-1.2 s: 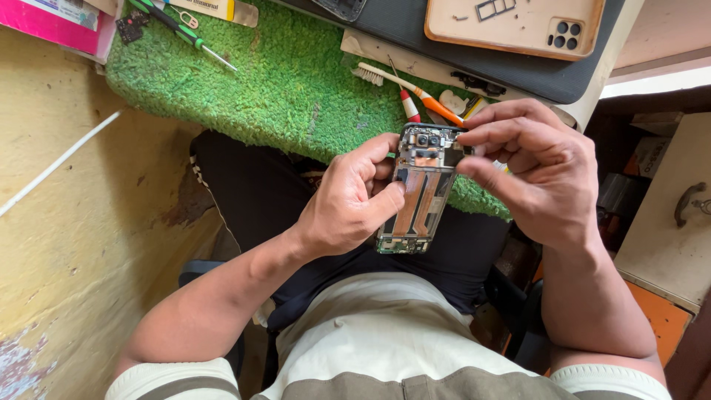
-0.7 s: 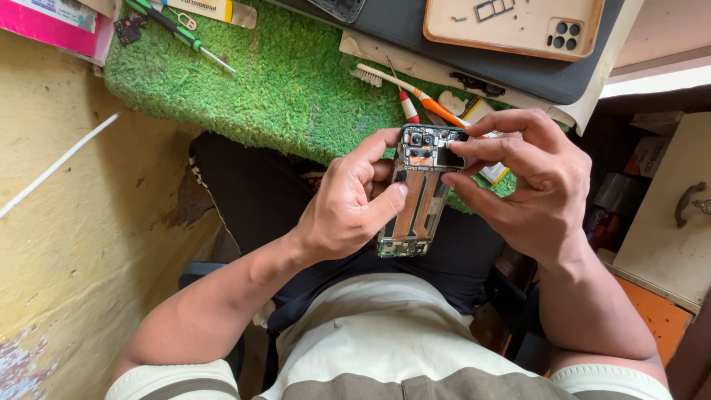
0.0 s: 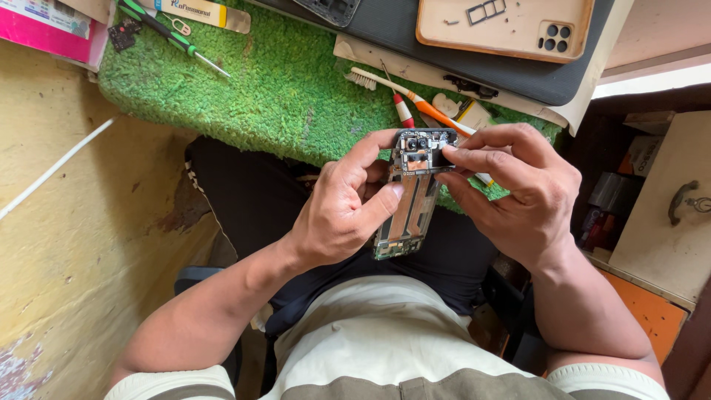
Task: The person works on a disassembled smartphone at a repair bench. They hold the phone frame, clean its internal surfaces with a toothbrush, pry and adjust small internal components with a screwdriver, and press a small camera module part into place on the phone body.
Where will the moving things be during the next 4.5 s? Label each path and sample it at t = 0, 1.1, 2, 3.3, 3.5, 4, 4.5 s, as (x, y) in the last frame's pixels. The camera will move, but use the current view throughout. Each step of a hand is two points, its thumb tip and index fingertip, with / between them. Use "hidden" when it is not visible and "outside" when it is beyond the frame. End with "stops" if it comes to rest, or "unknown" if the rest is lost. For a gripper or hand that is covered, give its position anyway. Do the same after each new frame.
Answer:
left hand: (398, 187)/(409, 139) (399, 193)/(412, 143) (395, 174)/(405, 139) (409, 179)/(416, 145) (410, 184)/(415, 143) stops
right hand: (443, 173)/(449, 147) (443, 173)/(448, 154) (435, 177)/(442, 155) (430, 180)/(430, 161) (431, 180)/(429, 160) (428, 187)/(427, 164) (436, 180)/(426, 163)

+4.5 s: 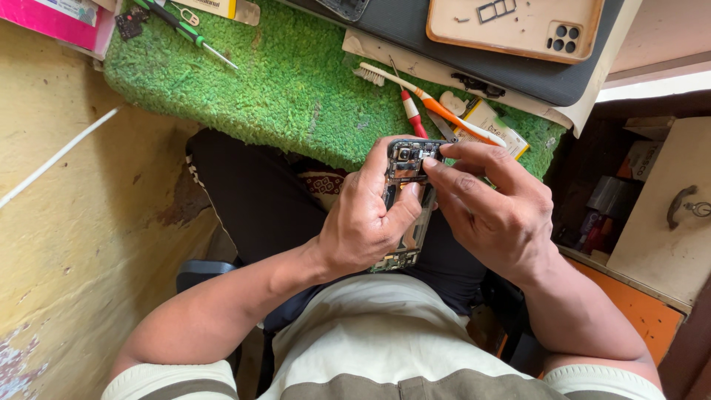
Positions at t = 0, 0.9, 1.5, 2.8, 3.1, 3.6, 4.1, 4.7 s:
disassembled smartphone frame: (411, 203) (415, 200) (421, 214) (427, 224) (427, 228) (417, 239) (413, 200) (410, 206)
left hand: (417, 185)/(421, 146) (402, 176)/(423, 156) (423, 198)/(414, 193) (421, 218)/(404, 222) (422, 222)/(406, 223) (420, 212)/(403, 221) (395, 167)/(420, 158) (396, 174)/(405, 177)
right hand: (439, 179)/(430, 161) (445, 186)/(476, 139) (446, 181)/(436, 171) (439, 197)/(440, 189) (440, 200)/(443, 193) (438, 191)/(438, 188) (455, 175)/(450, 156) (448, 179)/(453, 177)

